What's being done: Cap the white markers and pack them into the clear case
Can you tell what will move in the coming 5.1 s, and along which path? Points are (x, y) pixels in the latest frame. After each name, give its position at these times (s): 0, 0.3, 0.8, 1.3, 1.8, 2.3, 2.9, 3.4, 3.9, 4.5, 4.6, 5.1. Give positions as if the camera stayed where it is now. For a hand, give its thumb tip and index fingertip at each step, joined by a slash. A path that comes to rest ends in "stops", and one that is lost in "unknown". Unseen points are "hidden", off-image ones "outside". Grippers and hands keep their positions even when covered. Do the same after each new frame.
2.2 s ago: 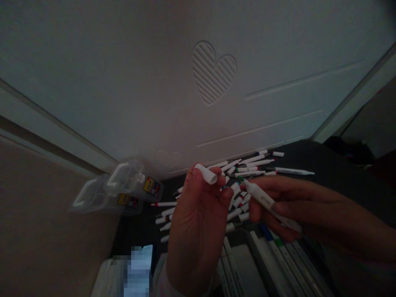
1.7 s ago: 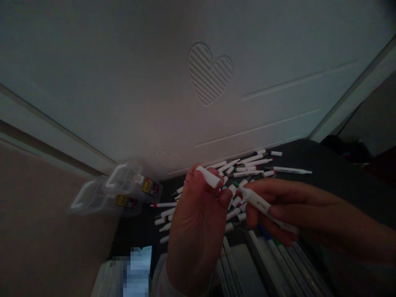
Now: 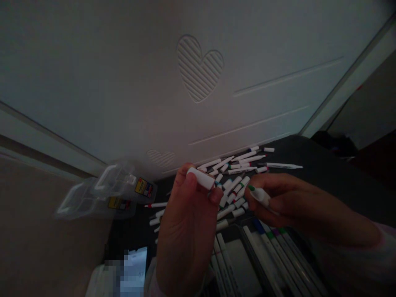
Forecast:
white marker with green tip: (263, 199) (260, 200) (255, 201) (250, 203) (248, 203) stops
white marker cap with green end: (202, 177) (202, 178) (203, 178) (207, 182) (218, 188) (227, 189) (227, 191) (228, 194) (229, 198) stops
left hand: (191, 174)/(191, 169) (192, 174)/(193, 169) (195, 173)/(196, 170) (198, 176)/(201, 172) (218, 188)/(211, 180) (228, 195)/(226, 182) (222, 195)/(225, 183) (225, 203)/(226, 189) (226, 204)/(226, 194) (224, 206)/(230, 194) (225, 207)/(230, 195) (225, 208)/(227, 199)
right hand: (263, 207)/(252, 210) (262, 210)/(248, 210) (257, 215)/(243, 215) (251, 216)/(243, 218) (250, 217)/(239, 215) (250, 218)/(242, 216) (247, 213)/(228, 205) (247, 210)/(225, 200) (249, 211)/(226, 202) (249, 209)/(225, 202) (251, 209)/(225, 201) (252, 209)/(225, 200)

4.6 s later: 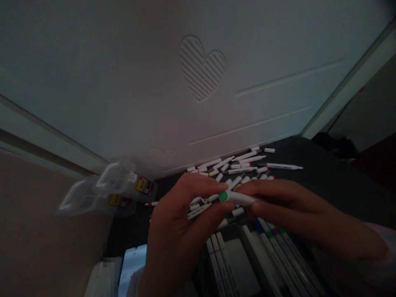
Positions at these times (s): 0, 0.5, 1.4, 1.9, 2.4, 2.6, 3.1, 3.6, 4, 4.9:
white marker with green tip: (245, 200) (246, 200) (249, 201) (252, 202) (252, 204) (253, 204) (284, 183) (279, 182) (267, 194) (262, 211)
white marker cap with green end: (230, 196) (230, 197) (239, 199) (245, 201) (245, 202) (247, 203) (290, 166) (305, 156) (304, 187) (289, 204)
left hand: (225, 204)/(230, 193) (225, 205)/(227, 196) (241, 212)/(240, 195) (244, 212)/(248, 197) (244, 214)/(251, 199) (244, 214)/(251, 199) (254, 213)/(243, 189) (273, 212)/(256, 228) (237, 203)/(231, 210) (270, 220)/(244, 216)
right hand: (251, 207)/(225, 199) (252, 208)/(225, 198) (252, 208)/(224, 195) (252, 210)/(225, 205) (253, 209)/(233, 221) (250, 214)/(222, 204) (285, 177)/(258, 191) (296, 167)/(269, 164) (313, 145)/(286, 151) (271, 169)/(253, 176)

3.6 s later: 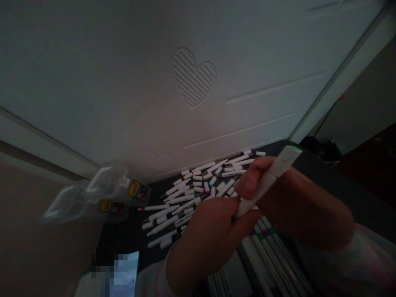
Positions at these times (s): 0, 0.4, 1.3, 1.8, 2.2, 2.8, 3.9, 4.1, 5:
white marker with green tip: (265, 185) (256, 196) (250, 212) (252, 213) (250, 204) (228, 183) (241, 191) (242, 191) (267, 235)
white marker cap with green end: (286, 160) (289, 189) (274, 205) (275, 204) (272, 197) (245, 171) (255, 165) (252, 163) (254, 212)
left hand: (260, 214)/(246, 230) (229, 205)/(223, 212) (258, 221)/(234, 218) (262, 220)/(236, 223) (258, 212)/(235, 215) (225, 193)/(220, 200) (241, 220)/(236, 204) (244, 228)/(242, 199) (266, 261)/(258, 254)
right hand: (277, 171)/(254, 168) (292, 150)/(269, 156) (257, 172)/(241, 179) (254, 172)/(240, 181) (259, 166)/(241, 172) (249, 176)/(236, 167) (259, 162)/(249, 158) (256, 158)/(246, 155) (248, 204)/(244, 202)

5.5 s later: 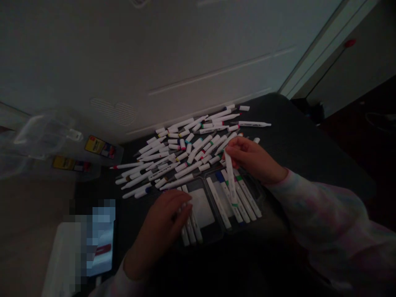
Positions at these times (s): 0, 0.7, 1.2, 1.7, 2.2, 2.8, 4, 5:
white marker with green tip: (231, 178) (214, 193) (222, 186) (235, 168) (231, 165) (231, 164) (224, 197) (221, 193)
white marker cap with green end: (228, 159) (212, 171) (219, 163) (229, 145) (228, 144) (229, 142) (219, 180) (215, 181)
left hand: (188, 206)/(192, 200) (179, 197)/(182, 193) (182, 200)/(184, 196) (183, 198)/(184, 195) (182, 198)/(183, 194) (181, 199)/(183, 194) (198, 204)/(201, 200) (230, 228)/(234, 217)
right hand: (225, 150)/(230, 152) (206, 165)/(210, 165) (213, 158)/(216, 159) (225, 141)/(227, 146) (226, 138)/(230, 146) (227, 138)/(228, 145) (213, 173)/(214, 174) (221, 151)/(221, 153)

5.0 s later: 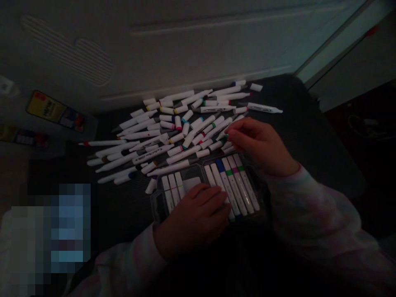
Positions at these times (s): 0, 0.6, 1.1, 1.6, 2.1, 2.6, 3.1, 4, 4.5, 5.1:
left hand: (227, 222)/(231, 210) (226, 220)/(230, 211) (224, 217)/(229, 210) (223, 217)/(230, 210) (223, 217)/(229, 208) (227, 225)/(231, 215) (227, 225)/(229, 218) stops
right hand: (228, 135)/(227, 138) (237, 126)/(237, 128) (238, 126)/(239, 127) (240, 123)/(241, 126) (216, 155)/(215, 158) (215, 167)/(211, 165) (214, 167)/(212, 166) (216, 171)/(210, 166) stops

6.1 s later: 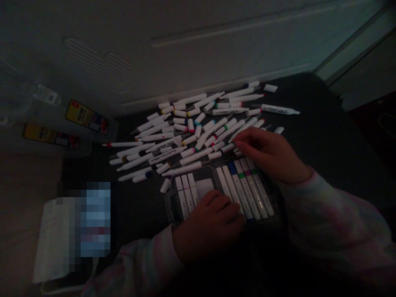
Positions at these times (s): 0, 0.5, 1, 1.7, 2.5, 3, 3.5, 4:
left hand: (241, 228)/(242, 220) (236, 222)/(237, 214) (190, 177)/(191, 173) (184, 174)/(186, 171) (134, 161)/(137, 159) (141, 162)/(143, 160) (147, 164)/(147, 161) (149, 164)/(148, 161)
right hand: (238, 145)/(233, 145) (261, 121)/(263, 119) (264, 117)/(267, 117) (261, 120)/(260, 119) stops

